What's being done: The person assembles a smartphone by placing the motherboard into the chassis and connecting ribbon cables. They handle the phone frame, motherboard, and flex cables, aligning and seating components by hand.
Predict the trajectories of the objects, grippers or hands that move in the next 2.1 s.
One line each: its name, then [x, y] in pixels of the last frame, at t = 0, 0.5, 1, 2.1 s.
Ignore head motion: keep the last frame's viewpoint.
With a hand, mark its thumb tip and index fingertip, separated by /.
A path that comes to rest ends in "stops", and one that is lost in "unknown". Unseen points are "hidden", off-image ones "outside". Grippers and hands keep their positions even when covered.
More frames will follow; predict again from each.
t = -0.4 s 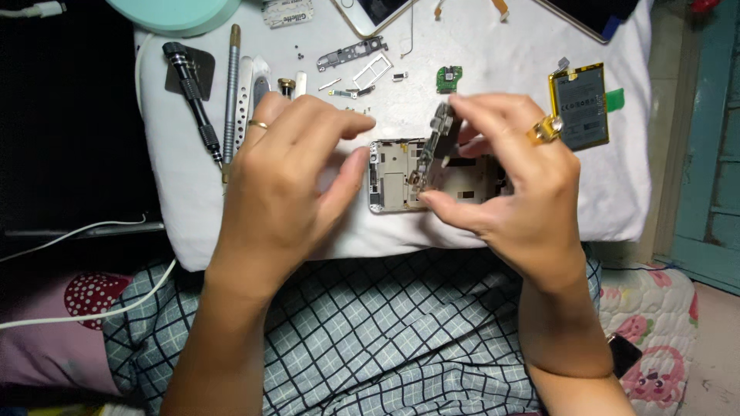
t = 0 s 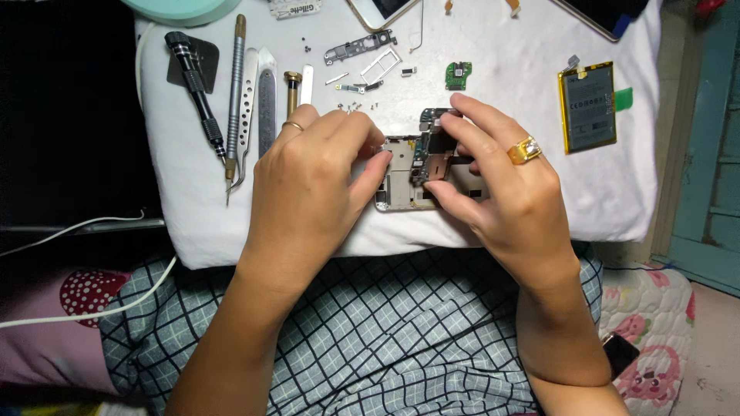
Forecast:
smartphone motherboard: [435, 148] [417, 168] [453, 193] [408, 183]
right hand: [433, 165]/[446, 120] [409, 191]/[432, 158] [450, 227]/[467, 181] [403, 209]/[423, 175]

